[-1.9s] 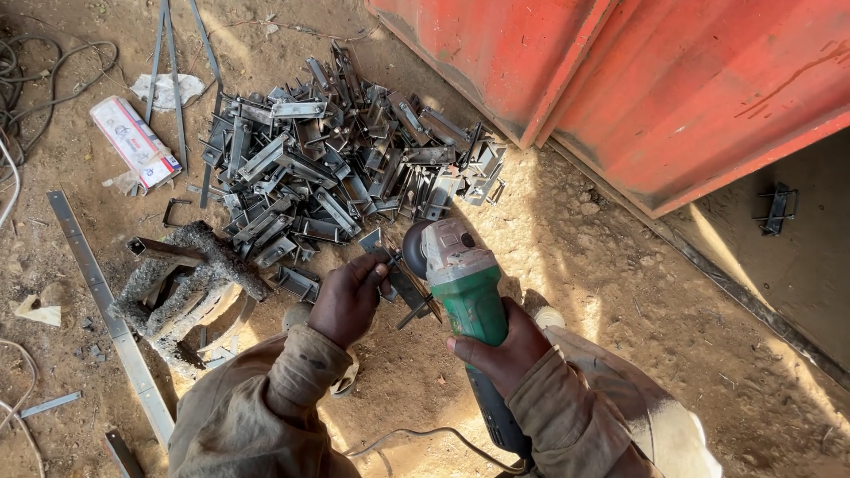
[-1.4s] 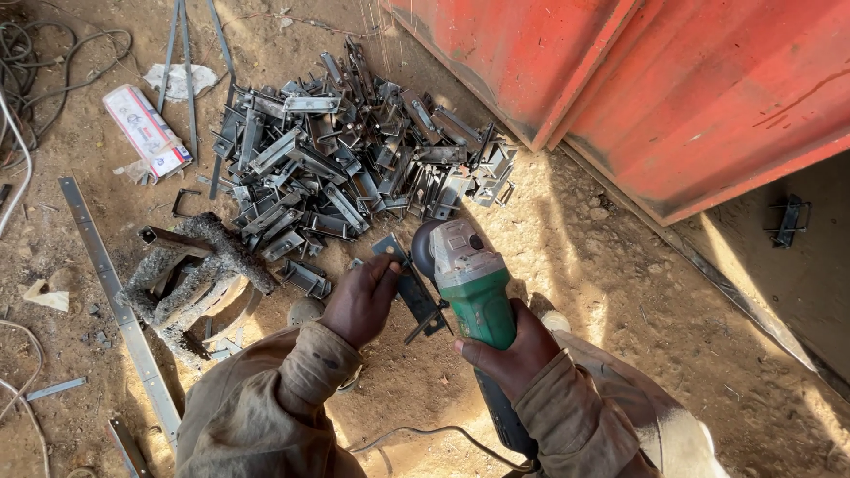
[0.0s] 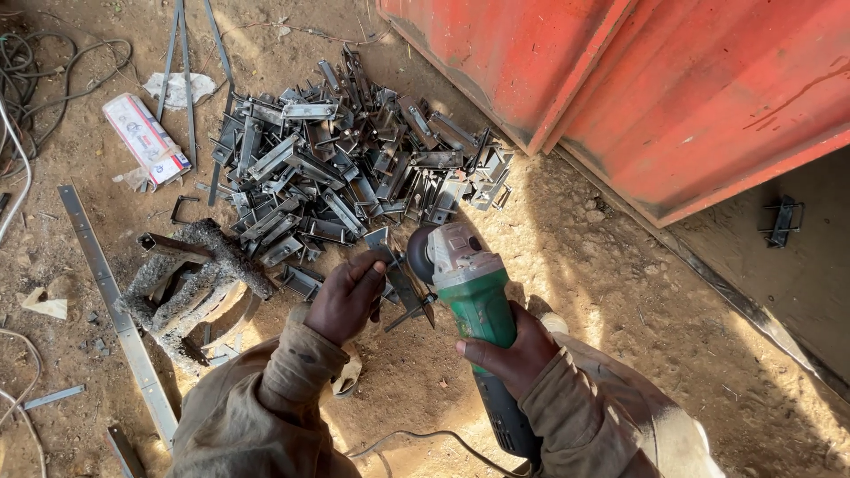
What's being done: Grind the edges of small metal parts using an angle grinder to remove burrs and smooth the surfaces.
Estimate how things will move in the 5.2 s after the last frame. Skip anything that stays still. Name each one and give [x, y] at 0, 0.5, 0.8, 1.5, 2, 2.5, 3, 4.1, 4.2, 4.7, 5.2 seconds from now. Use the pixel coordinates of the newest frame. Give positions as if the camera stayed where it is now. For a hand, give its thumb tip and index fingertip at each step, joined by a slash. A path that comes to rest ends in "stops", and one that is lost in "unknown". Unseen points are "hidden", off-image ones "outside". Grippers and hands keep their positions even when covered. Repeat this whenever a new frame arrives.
green angle grinder: [481, 315] [486, 311] [482, 314] [501, 302] [504, 302] [482, 320] [464, 334] [474, 320] [480, 317] [461, 337] [449, 356]
metal angle bracket with welded pins: [402, 281] [386, 258] [389, 258] [356, 205] [352, 219] [364, 271] [364, 276] [382, 297] [382, 295] [374, 293] [362, 270]
left hand: [383, 266]/[400, 261] [388, 266]/[397, 270] [387, 268]/[400, 264] [340, 244]/[347, 242] [323, 230]/[339, 224] [335, 226]/[355, 235] [337, 225]/[358, 238] [365, 240]/[385, 267] [365, 238]/[385, 269] [351, 219]/[372, 247] [339, 211]/[368, 238]
right hand: [462, 344]/[476, 325] [467, 344]/[477, 319] [462, 346]/[478, 322] [481, 331]/[496, 314] [482, 329]/[494, 313] [460, 351]/[472, 331] [443, 369]/[467, 345] [457, 354]/[488, 321] [461, 349]/[490, 322] [442, 371]/[455, 342] [435, 395]/[447, 363]

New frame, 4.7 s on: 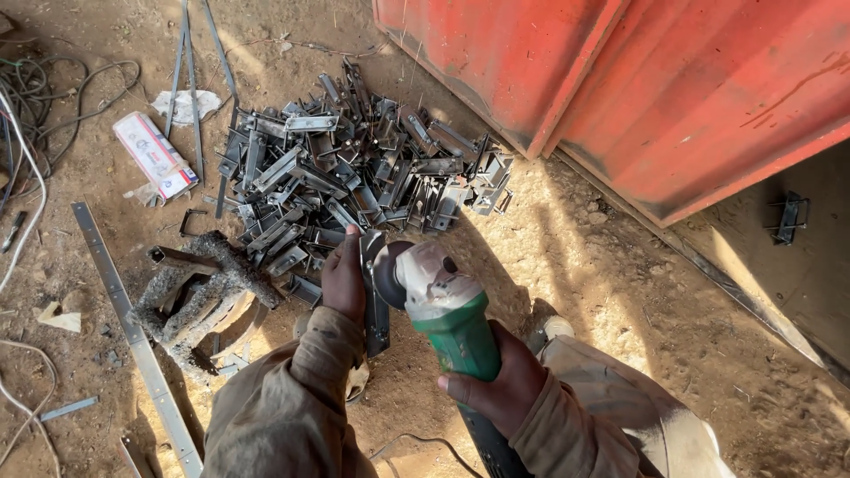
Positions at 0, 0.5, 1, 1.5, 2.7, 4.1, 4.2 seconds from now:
green angle grinder: [461, 341] [449, 360] [458, 352] [474, 341] [488, 332] [480, 333] [472, 341]
metal angle bracket with welded pins: [376, 300] [364, 278] [377, 300] [371, 291] [375, 305] [387, 310] [383, 311]
left hand: [352, 227]/[373, 255] [341, 220]/[369, 245] [361, 224]/[384, 256] [351, 220]/[354, 266] [368, 230]/[382, 274] [382, 236]/[378, 278] [373, 235]/[375, 276]
right hand: [442, 376]/[456, 347] [436, 399]/[448, 367] [444, 389]/[460, 359] [453, 381]/[469, 345] [464, 371]/[500, 327] [459, 372]/[487, 333] [453, 375]/[480, 337]

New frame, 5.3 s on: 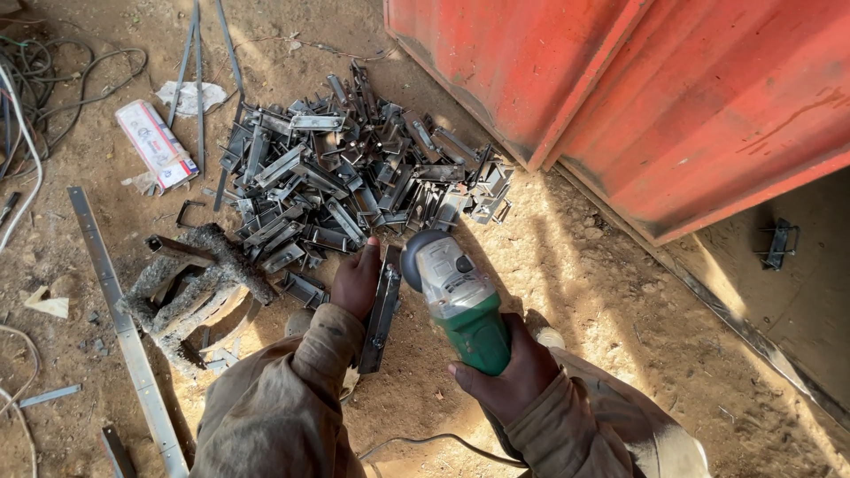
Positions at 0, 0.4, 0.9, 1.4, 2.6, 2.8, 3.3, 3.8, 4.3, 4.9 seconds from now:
green angle grinder: [475, 336] [469, 345] [468, 341] [454, 354] [476, 344] [455, 360] [497, 315] [514, 340] [465, 408] [467, 400]
metal angle bracket with welded pins: [381, 308] [385, 310] [379, 297] [374, 305] [382, 306] [375, 319] [380, 301] [353, 281] [369, 284] [382, 281]
left hand: [375, 238]/[368, 280] [373, 242]/[371, 283] [359, 231]/[376, 269] [364, 237]/[370, 265] [372, 242]/[381, 283] [375, 244]/[377, 284] [366, 237]/[392, 275] [316, 213]/[346, 246] [354, 260]/[361, 250] [346, 233]/[365, 250]
right hand: [455, 369]/[486, 334] [446, 376]/[482, 336] [446, 376]/[474, 343] [435, 389]/[463, 347] [453, 377]/[484, 337] [438, 391]/[468, 345] [476, 344]/[487, 324] [489, 361]/[493, 343] [447, 443]/[463, 412] [445, 434]/[471, 417]

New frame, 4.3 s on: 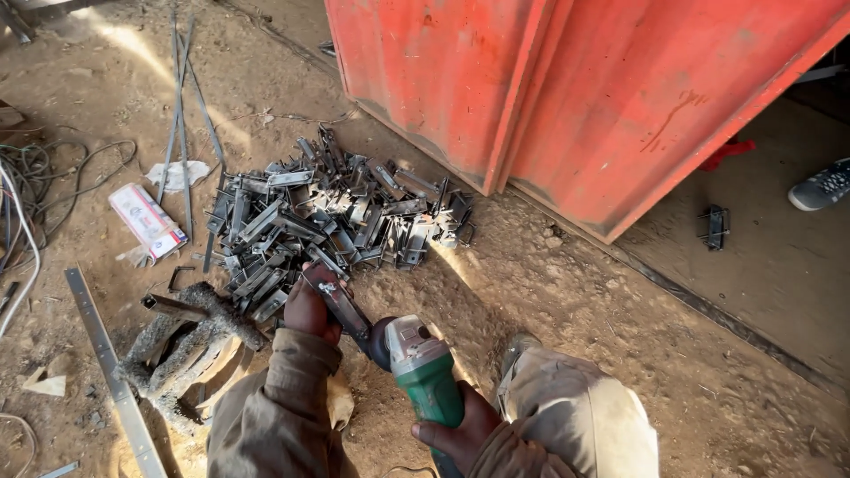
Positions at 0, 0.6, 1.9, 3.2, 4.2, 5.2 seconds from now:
green angle grinder: [432, 394] [435, 390] [467, 374] [477, 369] [463, 317] [455, 319]
metal angle bracket with welded pins: [337, 301] [349, 298] outside [256, 368] [383, 243] [384, 255]
left hand: [321, 282]/[327, 273] [313, 260]/[332, 274] outside [211, 365]/[264, 355] [360, 228]/[384, 258] [362, 237]/[382, 275]
right hand: [417, 426]/[432, 401] [417, 421]/[441, 406] [448, 394]/[456, 376] [461, 392]/[468, 368] [451, 339]/[456, 331] [444, 336]/[448, 333]

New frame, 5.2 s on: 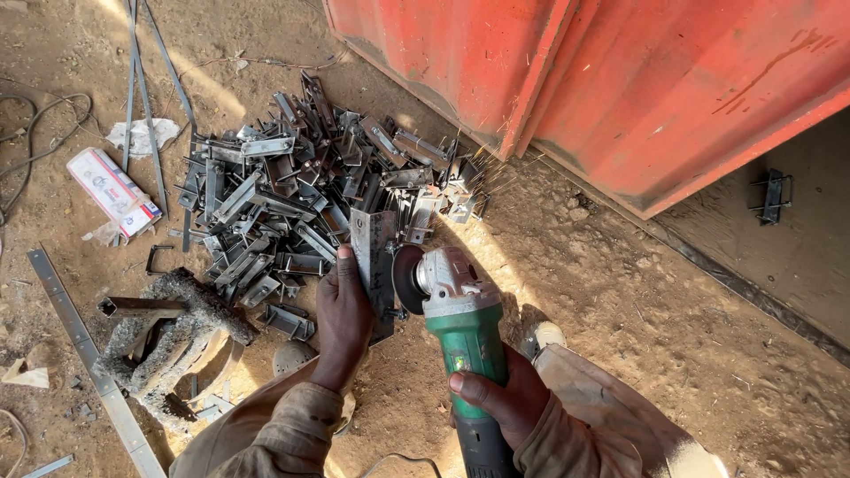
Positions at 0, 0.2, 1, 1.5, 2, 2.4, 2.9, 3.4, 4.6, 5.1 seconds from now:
green angle grinder: [467, 351] [463, 352] [500, 333] [472, 344] [470, 348] [471, 350] [474, 348] [482, 341] [480, 346] [522, 328]
metal angle bracket with welded pins: [375, 272] [372, 273] [389, 276] [383, 280] [382, 278] [396, 290] [394, 286] [382, 275] [375, 272] [390, 283]
left hand: [345, 250]/[373, 298] [344, 250]/[372, 297] [359, 255]/[393, 276] [354, 256]/[385, 283] [358, 256]/[390, 286] [374, 263]/[398, 302] [372, 259]/[397, 300] [353, 250]/[386, 286] [346, 251]/[359, 297] [362, 266]/[393, 292]
right hand: [453, 377]/[458, 365] [447, 385]/[453, 371] [481, 358]/[482, 353] [456, 373]/[461, 361] [454, 379]/[460, 367] [456, 384]/[463, 371] [463, 385]/[464, 368] [469, 375]/[470, 365] [466, 378]/[468, 369] [503, 351]/[501, 349]

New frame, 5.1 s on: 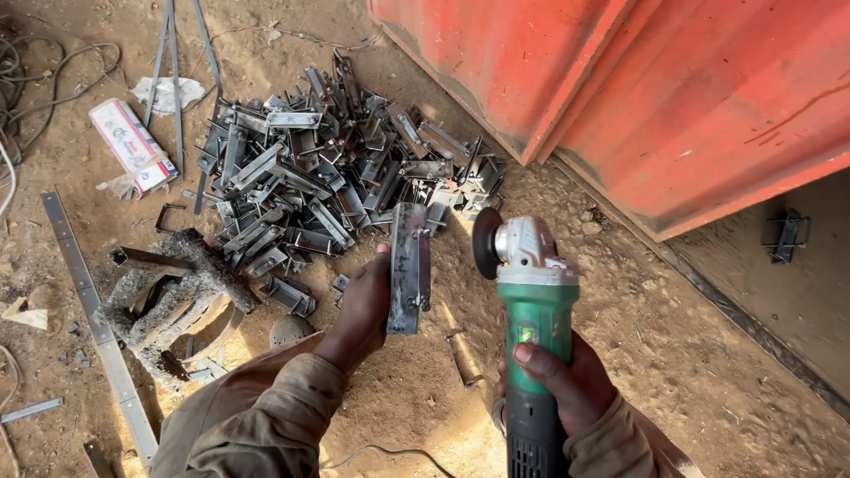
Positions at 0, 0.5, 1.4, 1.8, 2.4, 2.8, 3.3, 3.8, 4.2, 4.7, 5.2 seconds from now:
green angle grinder: [537, 329] [528, 329] [515, 334] [513, 334] [510, 337] [513, 336] [507, 336] [530, 331] [520, 334] stops
left hand: [383, 247]/[411, 277] [400, 257]/[425, 277] [390, 244]/[394, 291] [373, 238]/[377, 287] [376, 243]/[384, 294] [384, 251]/[392, 293] [394, 256]/[410, 287] [406, 256]/[401, 294] [399, 256]/[395, 298] [394, 256]/[390, 296] [396, 255]/[387, 296]
right hand: [516, 349]/[512, 347] [506, 347]/[512, 347] [496, 358]/[501, 345] [493, 360]/[498, 351] [491, 363]/[492, 356] [499, 358]/[494, 354] [492, 364]/[480, 368] [509, 351]/[514, 342] [496, 354]/[508, 340] [486, 358]/[513, 343] [486, 358]/[521, 339]

